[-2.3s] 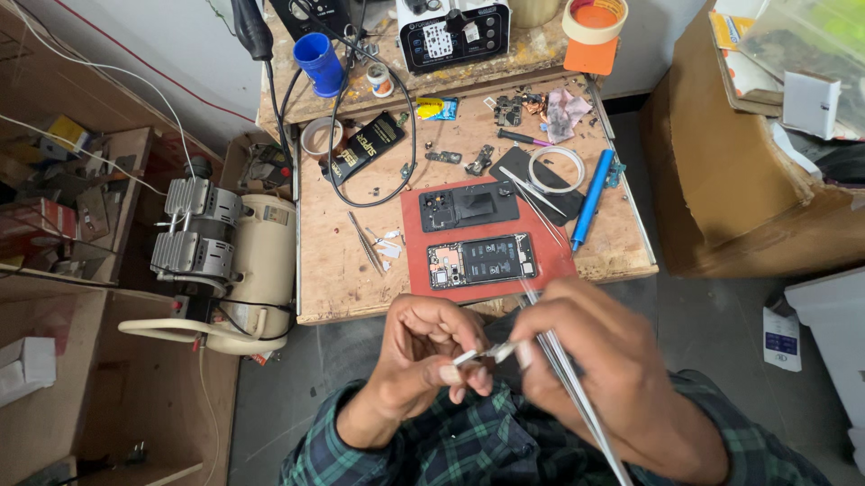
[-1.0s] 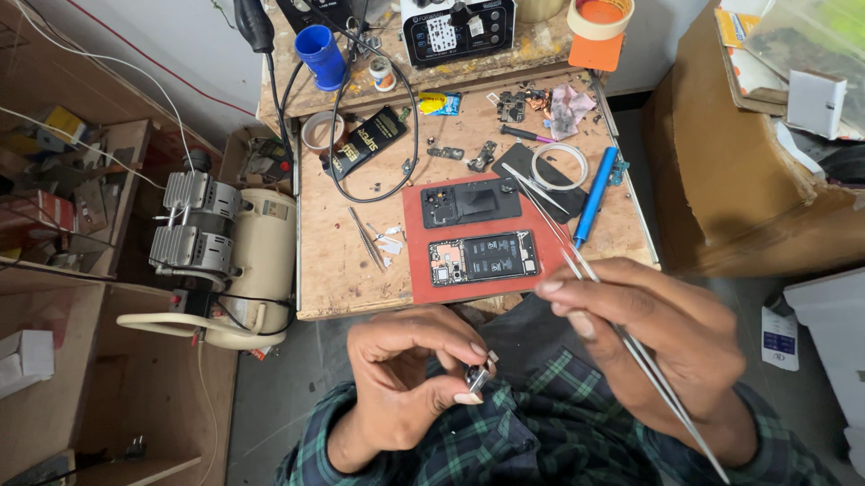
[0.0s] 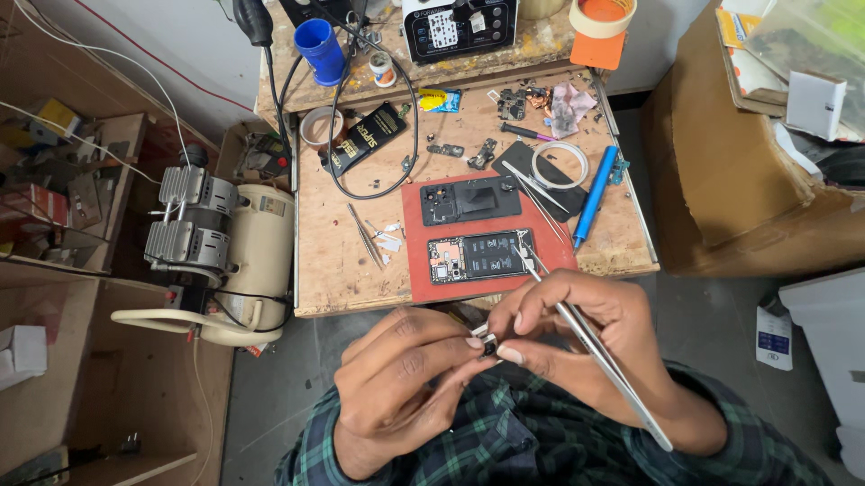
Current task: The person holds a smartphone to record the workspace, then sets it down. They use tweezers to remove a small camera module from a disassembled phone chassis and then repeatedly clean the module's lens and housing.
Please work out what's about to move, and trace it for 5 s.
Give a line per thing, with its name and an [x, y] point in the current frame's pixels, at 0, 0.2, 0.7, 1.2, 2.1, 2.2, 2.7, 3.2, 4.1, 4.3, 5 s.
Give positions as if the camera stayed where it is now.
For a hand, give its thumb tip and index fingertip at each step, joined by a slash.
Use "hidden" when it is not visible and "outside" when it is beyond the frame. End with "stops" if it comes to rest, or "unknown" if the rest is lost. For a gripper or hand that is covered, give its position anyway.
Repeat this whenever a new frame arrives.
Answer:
small square camera module: [488, 344] [489, 347] [489, 364] [485, 365] [491, 355] [488, 356] [479, 373] [472, 368] [473, 367] [474, 371] [474, 376]
long steel tweezers: [600, 354] [596, 340] [584, 334] [585, 339] [601, 354] [603, 356] [634, 364] [625, 395] [595, 362] [597, 362] [603, 374]
left hand: [488, 356]/[472, 338] [497, 360]/[471, 343] [506, 379]/[480, 349] [501, 374]/[474, 351] [496, 363]/[471, 336] [495, 368]/[475, 328] [489, 397]/[482, 355] [479, 389]/[469, 346] [484, 386]/[466, 351] [486, 392]/[466, 358] [487, 391]/[468, 360]
right hand: [511, 347]/[523, 326] [510, 349]/[527, 327] [502, 354]/[519, 335] [505, 358]/[518, 337] [515, 358]/[522, 327] [519, 359]/[519, 326] [584, 356]/[522, 309] [558, 396]/[555, 361] [549, 386]/[541, 352] [551, 384]/[540, 356] [552, 402]/[544, 365]

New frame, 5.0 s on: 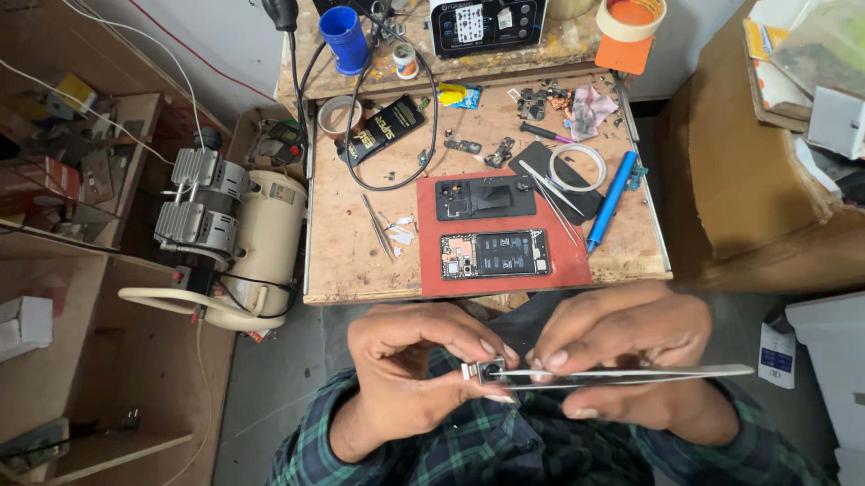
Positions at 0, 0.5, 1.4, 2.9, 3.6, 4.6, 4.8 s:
long steel tweezers: [622, 377] [619, 367] [622, 375] [641, 382] [623, 365] [626, 360] [627, 360]
right hand: [567, 402]/[561, 364] [568, 384]/[560, 361] [565, 392]/[562, 368] [580, 395]/[576, 367] [564, 378]/[558, 352] stops

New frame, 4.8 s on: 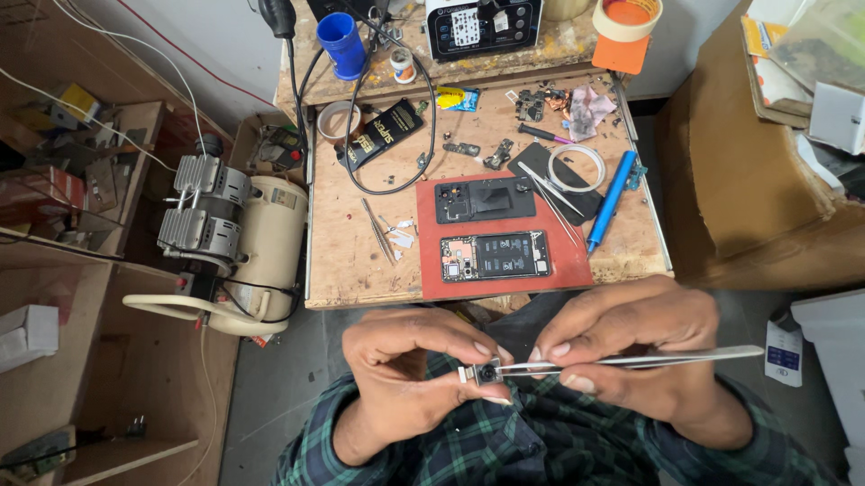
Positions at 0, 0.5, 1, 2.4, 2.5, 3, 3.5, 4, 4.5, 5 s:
long steel tweezers: [627, 362] [626, 359] [636, 380] [612, 426] [612, 426] [614, 423] [610, 405] [602, 398] [572, 424] [622, 381]
left hand: [501, 392]/[484, 357] [503, 391]/[488, 357] [501, 376]/[472, 355] [501, 362]/[460, 360] [507, 365]/[467, 359] [505, 362]/[462, 360] [503, 354]/[463, 354] [489, 360]/[453, 361] [488, 365]/[448, 363] [501, 354]/[467, 350]
right hand: [568, 375]/[562, 356] [568, 374]/[561, 358] [569, 378]/[566, 355] [532, 393]/[546, 373] [530, 390]/[547, 373] [547, 388]/[557, 373] [537, 384]/[548, 360] [530, 384]/[540, 364] [524, 420]/[526, 393] [565, 377]/[570, 342]

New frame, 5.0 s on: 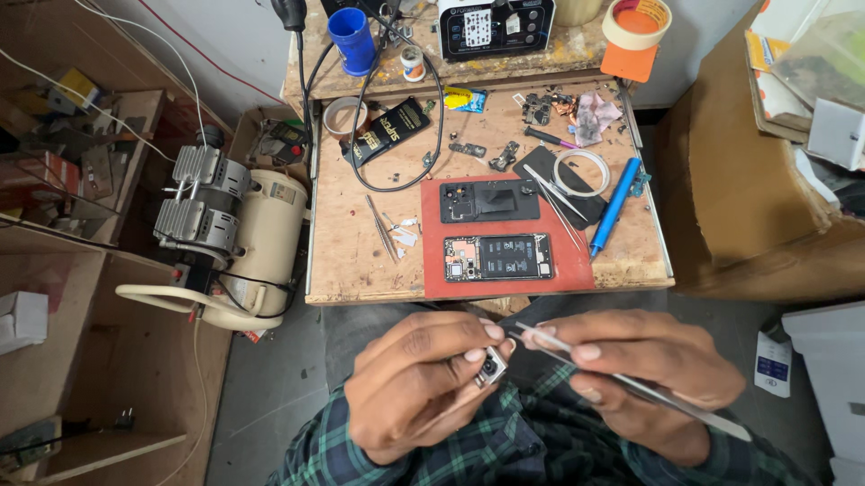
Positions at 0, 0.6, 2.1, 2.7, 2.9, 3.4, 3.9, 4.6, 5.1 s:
small square camera module: [491, 366] [511, 348] [515, 338] [509, 343] [509, 347] [513, 352] [510, 345] [510, 349] [512, 355]
long steel tweezers: [631, 385] [604, 384] [658, 368] [643, 357] [641, 357] [625, 354] [646, 363] [639, 361] [639, 358]
left hand: [510, 354]/[478, 349] [504, 335]/[483, 335] [514, 354]/[506, 319] [513, 355]/[511, 325] [513, 361]/[510, 329] [514, 368]/[514, 336] [513, 357]/[511, 330] [514, 361]/[512, 332] [515, 372]/[518, 343]
right hand: [574, 379]/[579, 344] [532, 354]/[554, 340] [586, 352]/[584, 336] [571, 355]/[574, 335] [573, 358]/[575, 338] [565, 357]/[568, 340] [573, 355]/[583, 337] [560, 367]/[571, 350] [553, 364]/[563, 350]

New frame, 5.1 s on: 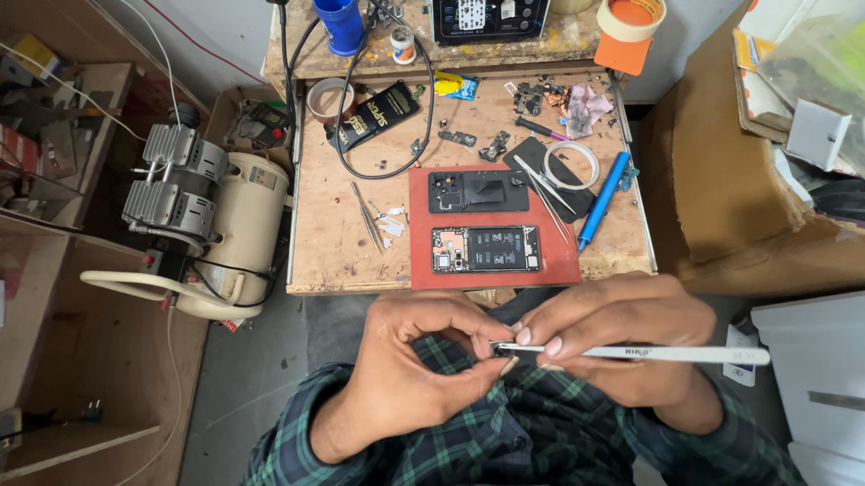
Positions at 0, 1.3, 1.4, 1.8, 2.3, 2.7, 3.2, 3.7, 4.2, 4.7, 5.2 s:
small square camera module: [501, 348] [505, 346] [504, 346] [502, 346] [516, 348] [507, 334] [501, 343] [499, 343] [493, 343] [498, 352] [486, 341]
long steel tweezers: [631, 352] [637, 359] [634, 355] [629, 371] [648, 341] [651, 332] [653, 353] [630, 401] [604, 442] [590, 440] [643, 387]
left hand: [504, 366]/[508, 336] [507, 361]/[505, 332] [506, 362]/[504, 334] [504, 371]/[501, 338] [518, 362]/[511, 333] [517, 352]/[494, 320] [521, 363]/[489, 332] [511, 360]/[473, 346] [507, 352]/[459, 345] [509, 362]/[471, 354] [490, 342]/[469, 327]
right hand: [543, 358]/[554, 344] [544, 356]/[554, 343] [544, 356]/[554, 339] [553, 364]/[557, 357] [571, 352]/[576, 325] [571, 333]/[577, 305] [576, 341]/[576, 325] [543, 369]/[550, 354] [523, 401]/[532, 387] [536, 417]/[526, 394] [571, 386]/[581, 352]

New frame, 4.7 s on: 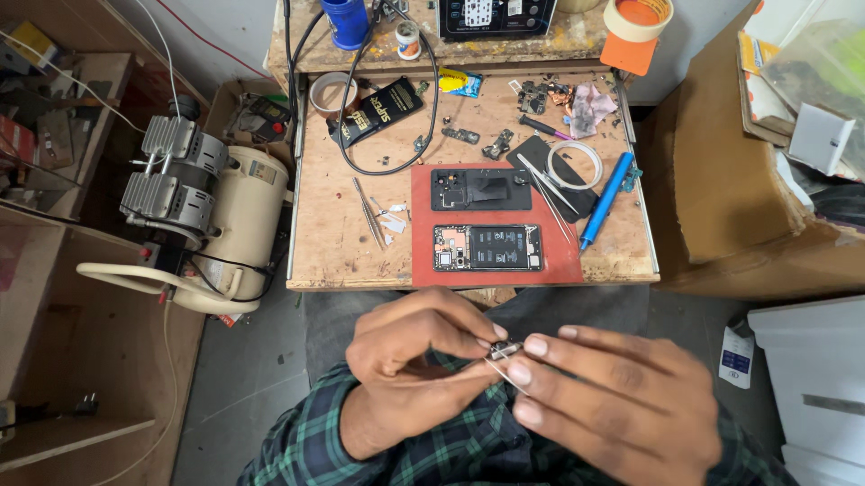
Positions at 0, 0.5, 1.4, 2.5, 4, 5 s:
small square camera module: [501, 350] [490, 338] [497, 319] [502, 345] [500, 364] [498, 353]
long steel tweezers: [595, 439] [648, 386] [579, 405] [639, 384] [627, 374] [630, 385]
left hand: [513, 359]/[475, 351] [494, 339]/[473, 323] [484, 330]/[498, 297] [482, 346]/[512, 319] [479, 366]/[510, 339] [488, 361]/[504, 333]
right hand: [540, 415]/[530, 391] [575, 384]/[586, 350] [526, 381]/[540, 364] [564, 365]/[579, 351] [571, 384]/[571, 364] [556, 370]/[567, 361]

